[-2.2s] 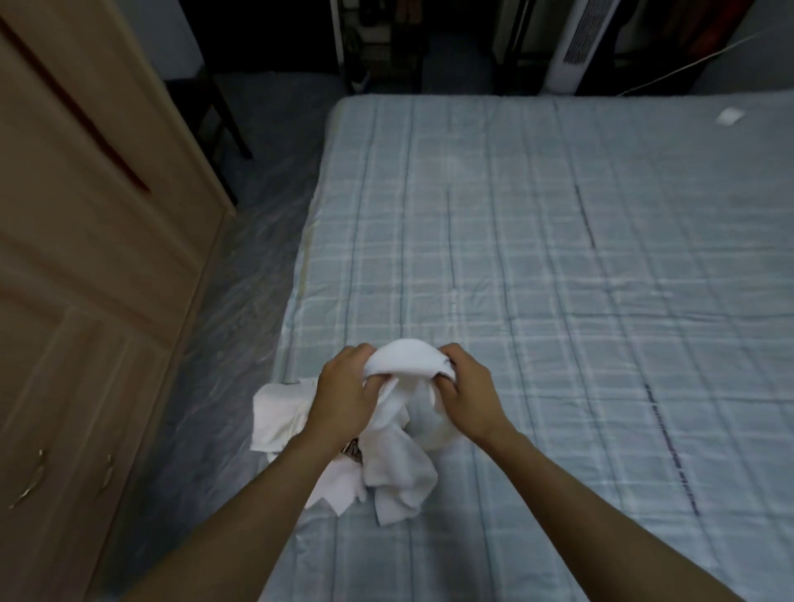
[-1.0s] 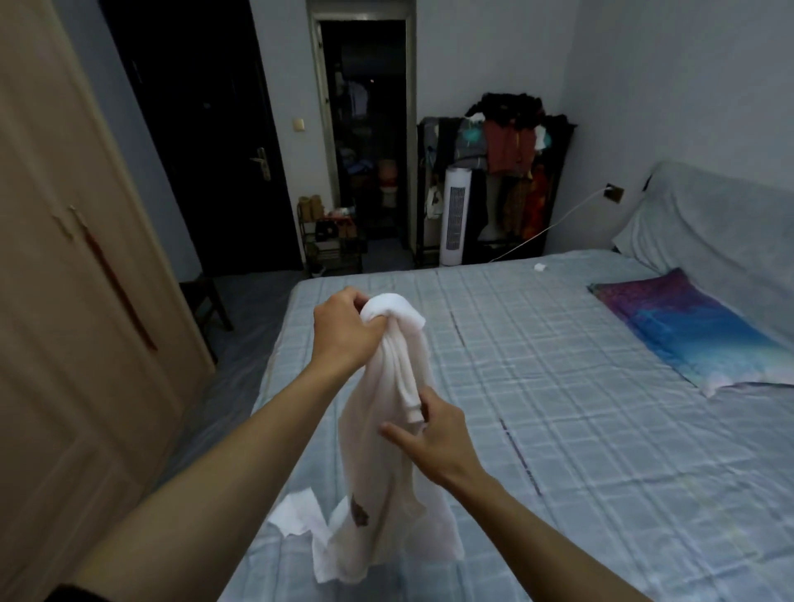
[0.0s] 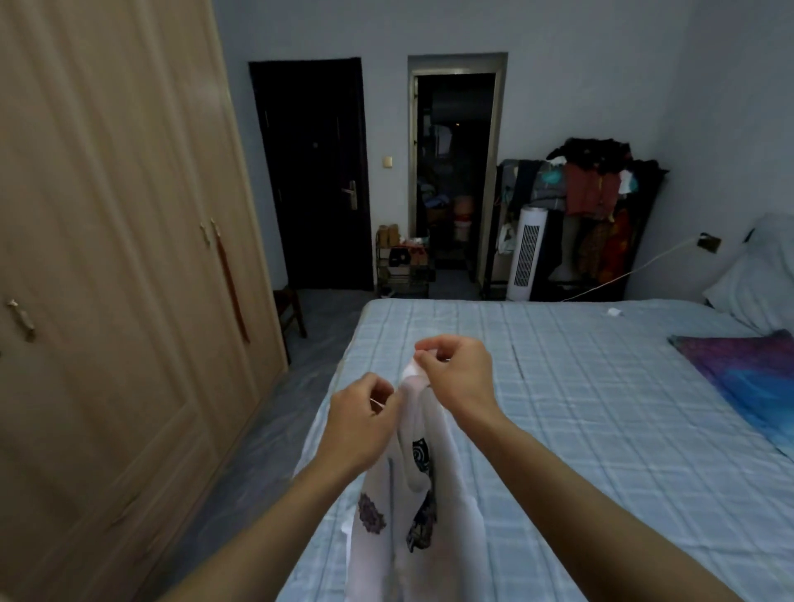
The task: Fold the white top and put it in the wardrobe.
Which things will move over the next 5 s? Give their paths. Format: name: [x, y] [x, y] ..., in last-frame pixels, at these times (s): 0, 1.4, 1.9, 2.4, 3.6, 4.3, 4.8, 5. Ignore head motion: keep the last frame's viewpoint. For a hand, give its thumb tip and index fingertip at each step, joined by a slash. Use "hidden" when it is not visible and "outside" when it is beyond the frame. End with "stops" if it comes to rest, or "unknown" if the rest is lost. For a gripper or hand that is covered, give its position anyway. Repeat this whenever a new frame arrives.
white long-sleeved top with mandala print: [416, 503] [358, 446] [318, 422] [295, 486] [281, 475] [299, 457] [329, 469] [325, 478]
left hand: [405, 386]/[396, 402] [291, 320]/[293, 323] [236, 277]/[238, 274] [211, 294]/[208, 290] [299, 330]/[283, 326] [296, 366]/[293, 301] [336, 342]/[328, 334] [341, 341]/[332, 339]
right hand: [419, 350]/[413, 346] [445, 302]/[444, 295] [421, 257]/[427, 269] [366, 326]/[367, 331] [300, 323]/[300, 325] [312, 321]/[306, 309] [354, 317]/[348, 304] [356, 329]/[354, 313]

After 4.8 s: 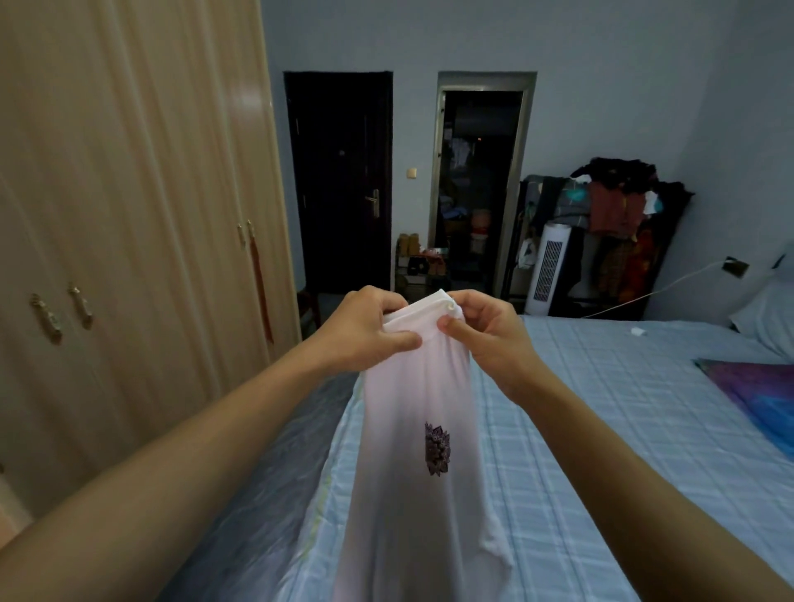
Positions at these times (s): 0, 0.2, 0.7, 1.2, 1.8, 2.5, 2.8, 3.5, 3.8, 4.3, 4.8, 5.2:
white long-sleeved top with mandala print: [418, 459] [415, 467] [339, 478] [338, 442] [430, 444] [416, 456] [447, 457] [463, 472] [480, 472] [482, 456] [552, 433] [535, 449]
left hand: [425, 339]/[416, 332] [431, 339]/[423, 336] [349, 330]/[345, 329] [324, 286]/[318, 285] [431, 288]/[427, 283] [441, 305]/[438, 296] [449, 310]/[444, 303] [475, 316]/[471, 310] [483, 308]/[477, 302] [483, 302]/[478, 298] [482, 274]/[471, 276] [501, 302]/[498, 298]
right hand: [441, 317]/[434, 305] [444, 328]/[439, 314] [384, 415]/[391, 421] [427, 336]/[433, 347] [490, 379]/[506, 375] [466, 412]/[471, 410] [540, 393]/[540, 401] [561, 409]/[562, 399] [522, 431]/[540, 409] [551, 433]/[564, 453] [614, 391]/[624, 390] [634, 431]/[652, 443]

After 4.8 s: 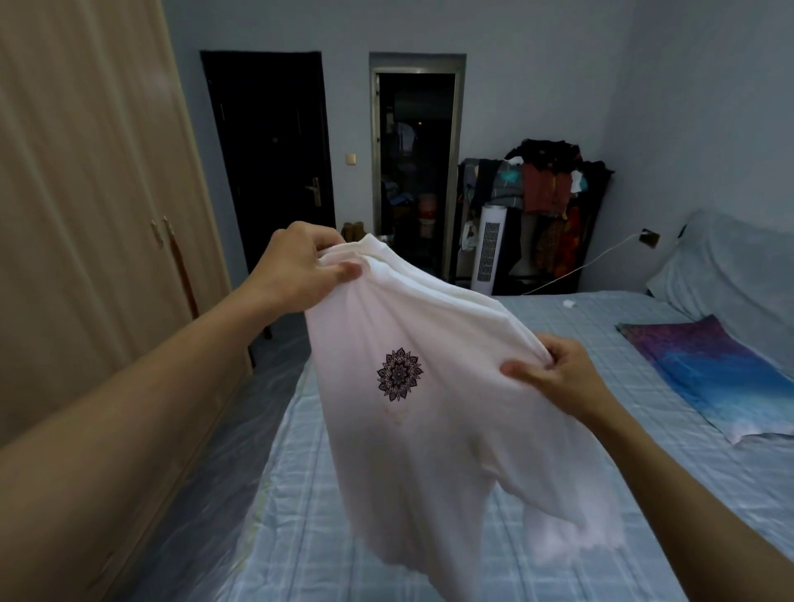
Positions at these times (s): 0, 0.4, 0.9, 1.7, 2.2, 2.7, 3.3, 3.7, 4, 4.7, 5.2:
white long-sleeved top with mandala print: [440, 416] [432, 432] [422, 385] [432, 336] [421, 481] [413, 560] outside stops
left hand: [361, 262]/[351, 264] [389, 289]/[386, 285] [373, 287]/[374, 289] [383, 327]/[387, 326] [377, 523]/[383, 522] outside [374, 533]/[372, 514] [380, 479]/[378, 466] [386, 462]/[386, 443] [397, 458]/[396, 442] [400, 468]/[398, 447]
right hand: [502, 367]/[512, 365] [531, 402]/[543, 412] [499, 344]/[496, 347] [474, 333]/[480, 340] [500, 522]/[488, 519] outside [432, 527]/[436, 509] [428, 476]/[435, 463] [419, 460]/[430, 447] [414, 450]/[424, 437] [410, 469]/[419, 448]

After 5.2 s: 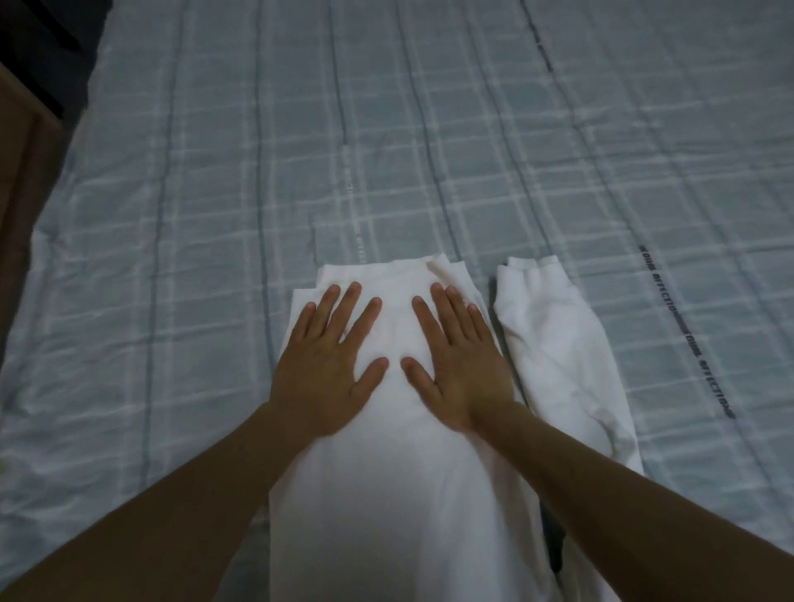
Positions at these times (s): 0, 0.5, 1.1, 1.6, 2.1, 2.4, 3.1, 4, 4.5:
white long-sleeved top with mandala print: [422, 459] [422, 459] [411, 440] [397, 435] [375, 429] [390, 440] [405, 440] [419, 425] [426, 416]
left hand: [381, 356]/[370, 300] [469, 344]/[459, 303] [542, 303]/[524, 283] [628, 286]/[609, 261] [613, 330]/[607, 311] [631, 307]/[633, 295] [617, 334]/[610, 288] [660, 307]/[653, 279] [664, 306]/[657, 277]
right hand: [408, 355]/[425, 297] [558, 365]/[548, 330] [553, 307]/[570, 298] [667, 296]/[678, 284] [638, 334]/[652, 334] [703, 313]/[704, 324] [681, 321]/[700, 308] [667, 272]/[653, 286] [673, 264]/[655, 279]

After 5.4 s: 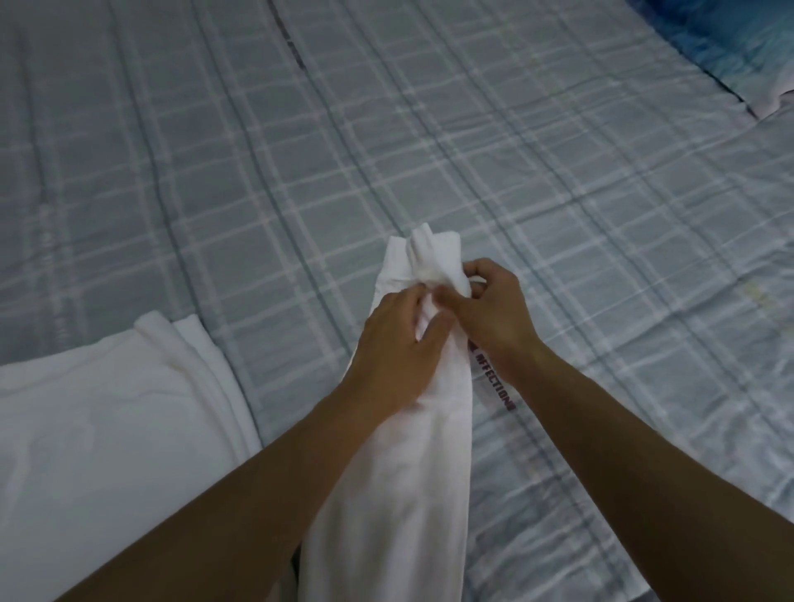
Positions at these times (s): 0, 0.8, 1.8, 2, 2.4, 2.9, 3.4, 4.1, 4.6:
white long-sleeved top with mandala print: [267, 478] [137, 591] outside outside outside outside outside outside outside
left hand: [443, 305]/[439, 299] outside/[8, 359] [80, 601]/[112, 577] outside outside outside/[114, 597] outside outside outside
right hand: [432, 289]/[444, 280] outside outside/[129, 597] outside outside outside outside outside outside

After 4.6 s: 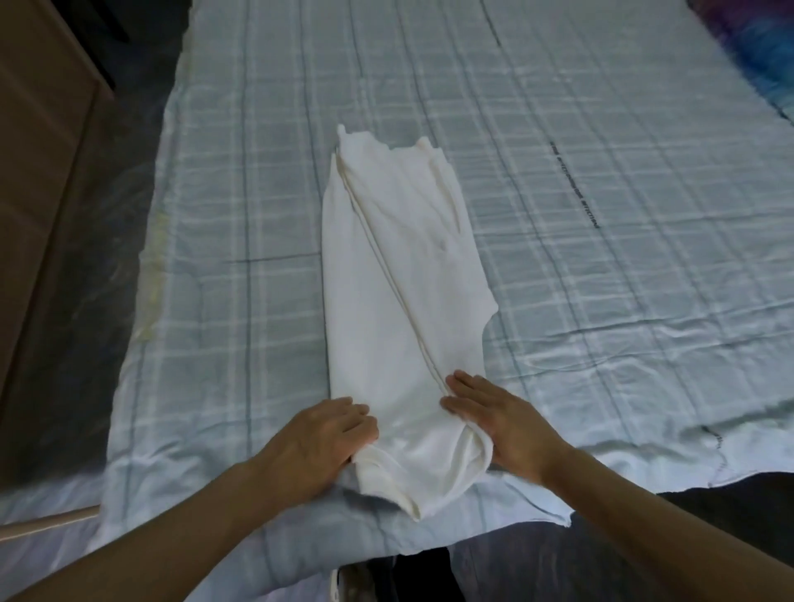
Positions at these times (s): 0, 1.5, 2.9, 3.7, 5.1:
white long-sleeved top with mandala print: [407, 323] [398, 241] [394, 242] [395, 232] [389, 170]
left hand: [352, 440]/[367, 437] [330, 165]/[328, 166] [367, 246]/[359, 214] [349, 311]/[360, 282] [380, 167]/[375, 156]
right hand: [460, 455]/[445, 404] [444, 184]/[447, 172] [410, 250]/[418, 221] [450, 309]/[436, 266] [408, 163]/[416, 149]

